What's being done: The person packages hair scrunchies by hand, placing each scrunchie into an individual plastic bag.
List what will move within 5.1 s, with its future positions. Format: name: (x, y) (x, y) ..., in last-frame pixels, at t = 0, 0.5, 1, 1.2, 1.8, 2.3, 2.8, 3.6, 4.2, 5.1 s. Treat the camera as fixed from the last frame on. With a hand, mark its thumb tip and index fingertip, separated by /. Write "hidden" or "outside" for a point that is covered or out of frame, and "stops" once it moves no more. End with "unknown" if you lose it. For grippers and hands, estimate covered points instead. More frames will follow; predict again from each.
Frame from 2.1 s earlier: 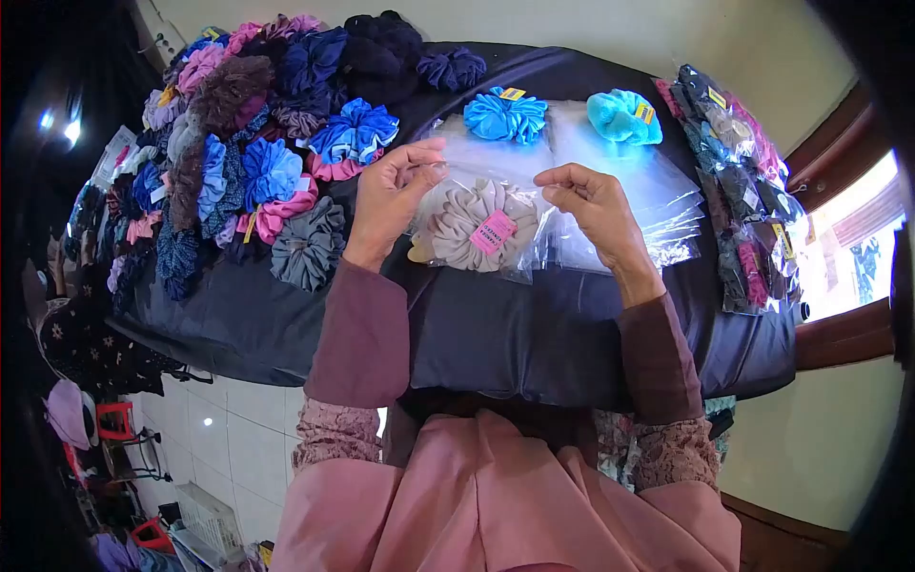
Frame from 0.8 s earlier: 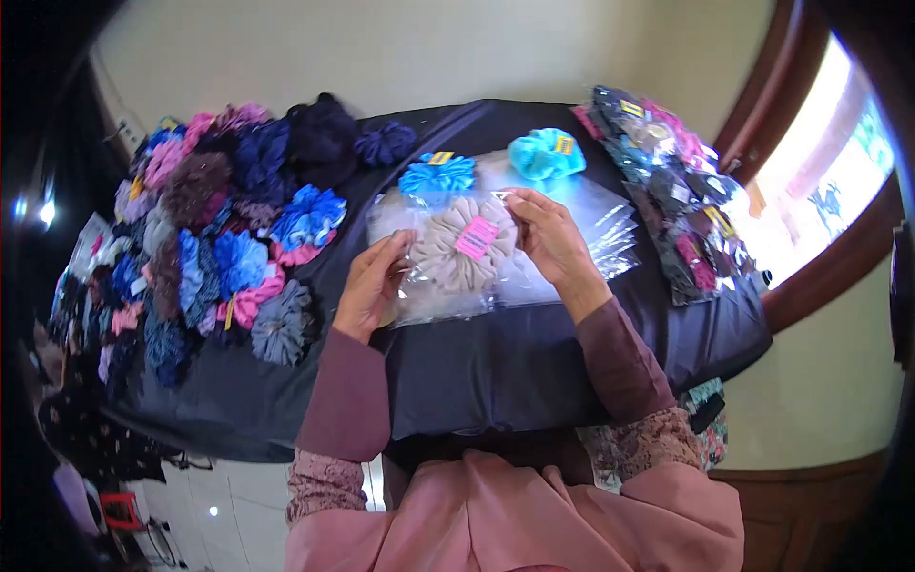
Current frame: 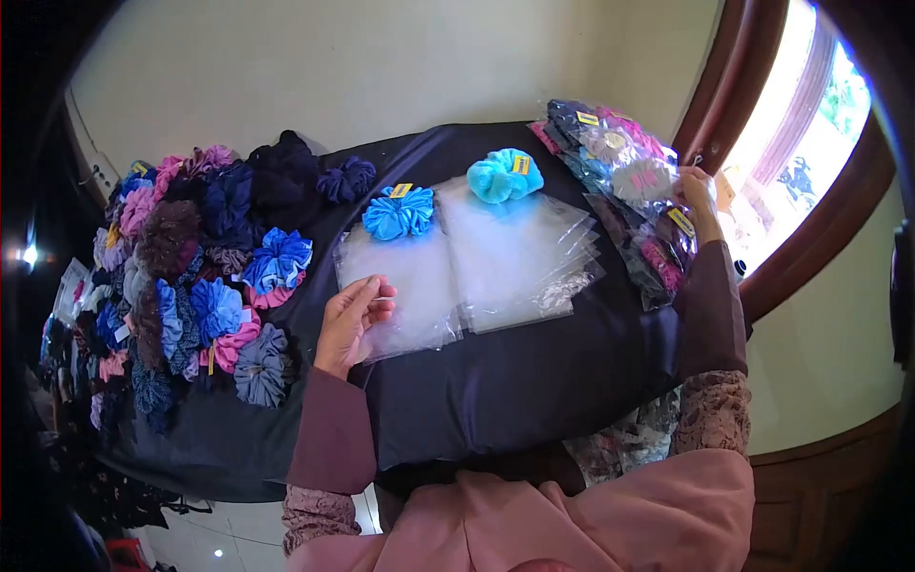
bagged beige scrunchie with pink label: (643, 180) (635, 184) (638, 184) (618, 189) stops
brown tulle scrunchie: (170, 236) (170, 236) (170, 236) (170, 236) (170, 236) (170, 236) (170, 236) (170, 236) (170, 236) (292, 248)
left hand: (371, 280)/(385, 280) (378, 283)/(390, 283) (381, 286)/(392, 285) (382, 288)/(393, 285) (363, 279)/(373, 276) (309, 276)/(306, 272) (323, 280)/(319, 277) (295, 287)/(260, 274) (307, 280)/(293, 267) (244, 259)/(241, 248)
right hand: (681, 174)/(673, 170) (682, 186)/(681, 186) (682, 182)/(680, 177) (671, 173)/(671, 161) (495, 217)/(494, 193) (379, 316)/(371, 289) (381, 309)/(372, 293) (384, 310)/(376, 297) (384, 310)/(376, 297) (374, 317)/(370, 287)

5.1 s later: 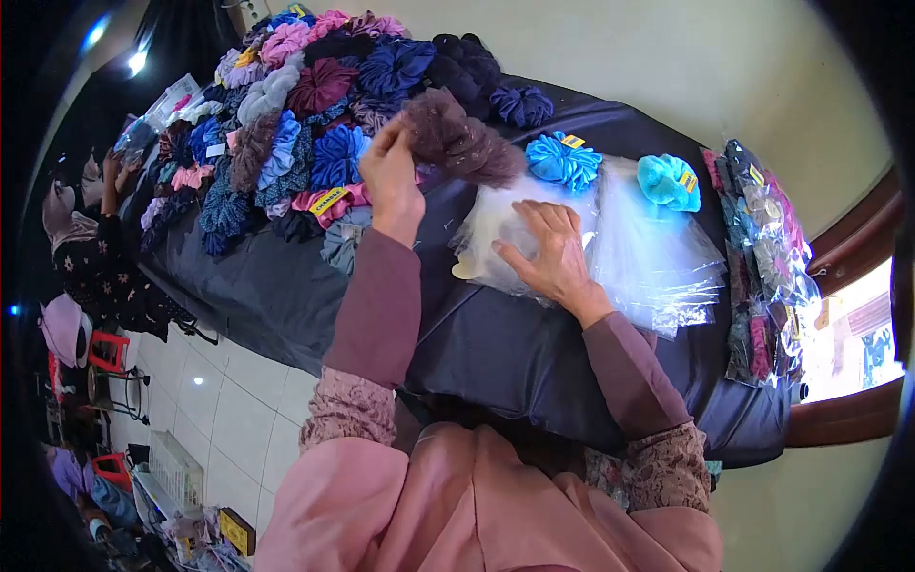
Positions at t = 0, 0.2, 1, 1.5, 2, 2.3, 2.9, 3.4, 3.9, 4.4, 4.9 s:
brown tulle scrunchie: (457, 139) (507, 173) (543, 209) (552, 210) (623, 205) (634, 214) (642, 210) (592, 211) (584, 214) (591, 210) (590, 209)
clear plastic bag: hidden hidden hidden hidden hidden (535, 231) (538, 228) (541, 167) (541, 175) (556, 167) (514, 135)
left hand: (404, 124)/(406, 113) (459, 160)/(469, 154) (533, 202)/(537, 191) (514, 181)/(538, 179) (498, 177)/(508, 169) (538, 233)/(521, 198) (513, 201)/(510, 194) (495, 180)/(511, 187) (499, 186)/(515, 190) (504, 175)/(508, 160) (498, 173)/(509, 178)
right hand: (508, 244)/(519, 214) (503, 234)/(536, 185) (539, 241)/(593, 173) (553, 233)/(587, 185) (620, 209)/(628, 185) (648, 215)/(639, 203) (653, 208)/(645, 197) (620, 204)/(581, 185) (606, 209)/(570, 195) (605, 204)/(589, 190) (602, 206)/(591, 189)

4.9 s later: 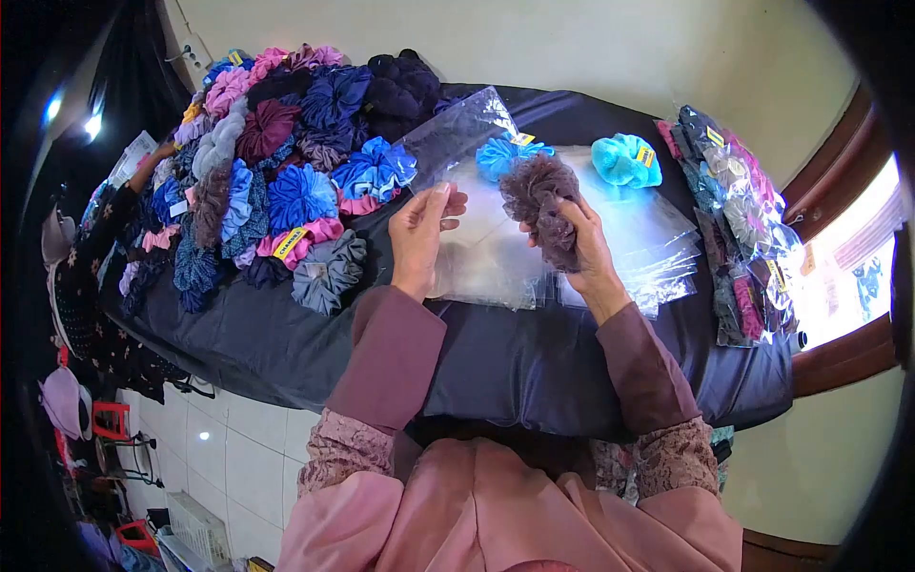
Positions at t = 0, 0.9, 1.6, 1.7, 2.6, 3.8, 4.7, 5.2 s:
brown tulle scrunchie: (543, 206) (512, 226) (481, 265) (493, 258) (520, 219) (529, 213) (513, 223) (497, 231)
clear plastic bag: (455, 146) (491, 161) (427, 185) (422, 182) (423, 167) (427, 170) (451, 182) (449, 176)
left hand: (446, 188)/(458, 190) (432, 181)/(432, 172) (416, 180)/(438, 171) (409, 178)/(432, 169) (409, 175)/(446, 167) (406, 177)/(448, 166) (436, 184)/(471, 180) (435, 183)/(474, 175)
right hand: (555, 200)/(542, 185) (521, 238)/(521, 188) (505, 281)/(477, 242) (509, 273)/(488, 232) (530, 234)/(527, 195) (543, 233)/(527, 203) (528, 238)/(521, 197) (519, 249)/(506, 211)

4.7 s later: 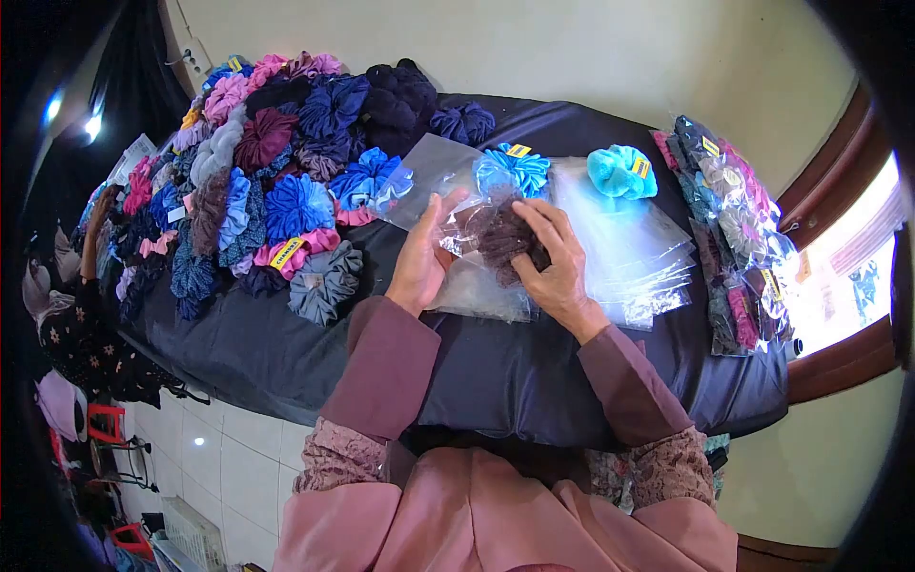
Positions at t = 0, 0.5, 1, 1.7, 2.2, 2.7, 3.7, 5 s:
brown tulle scrunchie: (509, 236) (492, 244) (503, 237) (497, 228) (500, 230) (500, 228) (476, 221) (473, 204)
clear plastic bag: (448, 194) (446, 189) (460, 211) (455, 211) (446, 198) (460, 205) (454, 205) (456, 196)
left hand: (433, 197)/(467, 192) (432, 196)/(470, 188) (451, 204)/(482, 193) (438, 201)/(468, 185) (434, 200)/(465, 181) (441, 204)/(467, 185) (468, 221)/(468, 192) (486, 235)/(490, 210)
right hand: (524, 251)/(517, 211) (515, 262)/(502, 225) (525, 243)/(526, 209) (522, 251)/(508, 219) (532, 247)/(515, 220) (526, 248)/(511, 219) (502, 263)/(491, 236) (490, 290)/(485, 242)

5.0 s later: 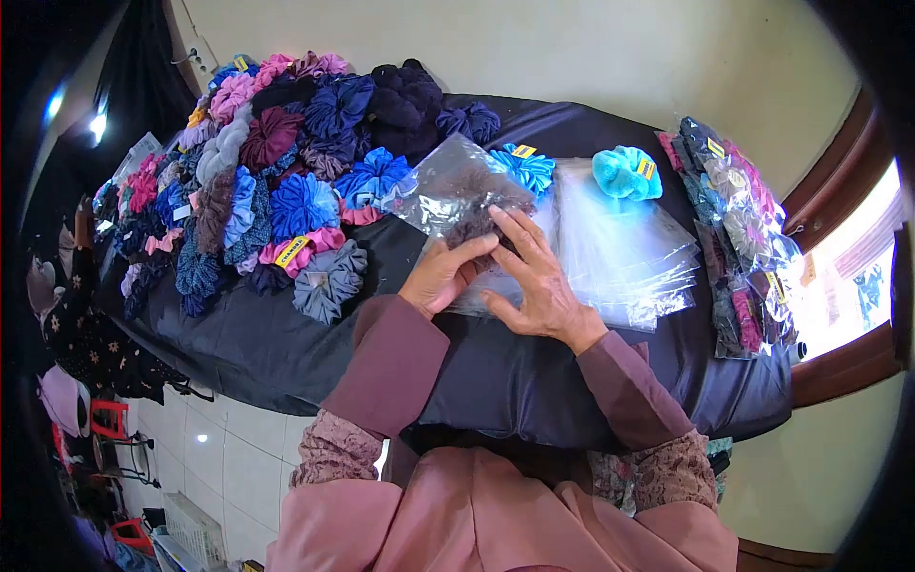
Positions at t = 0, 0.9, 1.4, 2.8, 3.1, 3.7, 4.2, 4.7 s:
brown tulle scrunchie: (478, 204) (475, 203) (476, 207) (513, 239) (512, 240) (506, 244) (506, 247) (504, 254)
clear plastic bag: (460, 196) (471, 202) (475, 200) (513, 232) (512, 235) (503, 241) stops
left hand: (490, 235)/(494, 210) (487, 230)/(495, 215) (439, 202)/(462, 197) (471, 218)/(474, 205) (470, 216)/(473, 205) (458, 208)/(469, 193) (500, 245)/(498, 215) (504, 246)/(501, 213)
right hand: (494, 290)/(489, 243) (492, 292)/(487, 245) (519, 260)/(502, 247) (559, 209)/(549, 204) (555, 211)/(546, 208) (558, 213)/(547, 221) (570, 213)/(579, 181) (522, 253)/(532, 220)

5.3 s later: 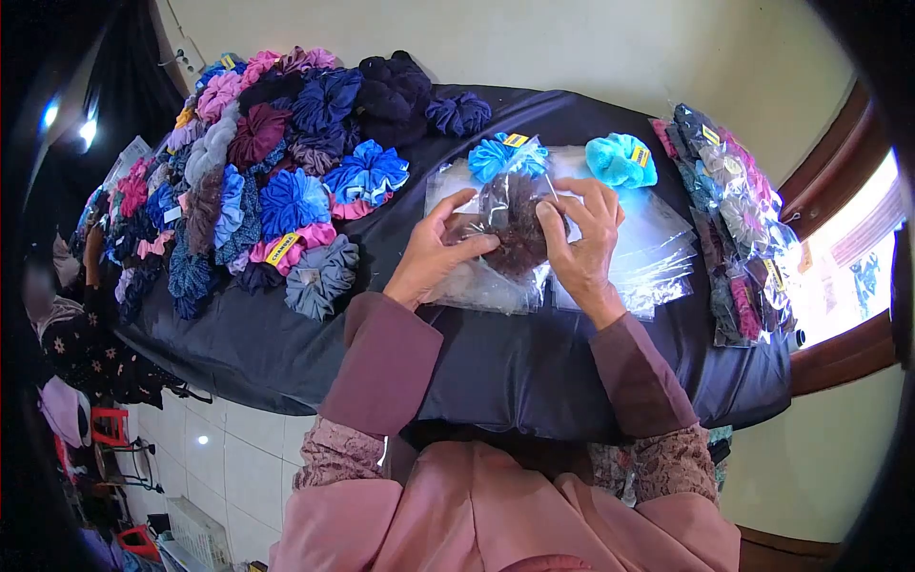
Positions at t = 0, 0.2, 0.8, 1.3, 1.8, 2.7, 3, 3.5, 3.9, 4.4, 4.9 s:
brown tulle scrunchie: (515, 225) (508, 216) (498, 220) (489, 228) (494, 223) (495, 225) (492, 226) (460, 197) (526, 215) (505, 238) (501, 238)
clear plastic bag: (512, 222) (505, 215) (495, 219) (487, 224) (491, 220) (494, 222) (491, 223) (460, 189) (521, 203) (505, 230) (501, 233)
left hand: (494, 242)/(475, 192) (472, 215)/(450, 177) (478, 220)/(469, 185) (479, 220)/(467, 186) (478, 217)/(471, 188) (482, 221)/(473, 192) (486, 227)/(481, 205) (442, 197)/(435, 178) (440, 199)/(469, 191) (465, 209)/(469, 197) (450, 204)/(458, 199)
right hand: (549, 206)/(552, 204) (546, 212)/(554, 207) (532, 220)/(529, 202) (521, 247)/(511, 231) (525, 237)/(507, 201) (532, 231)/(513, 200) (532, 230)/(513, 192) (551, 199)/(560, 178) (573, 191)/(566, 170) (559, 195)/(539, 188) (559, 199)/(548, 205)

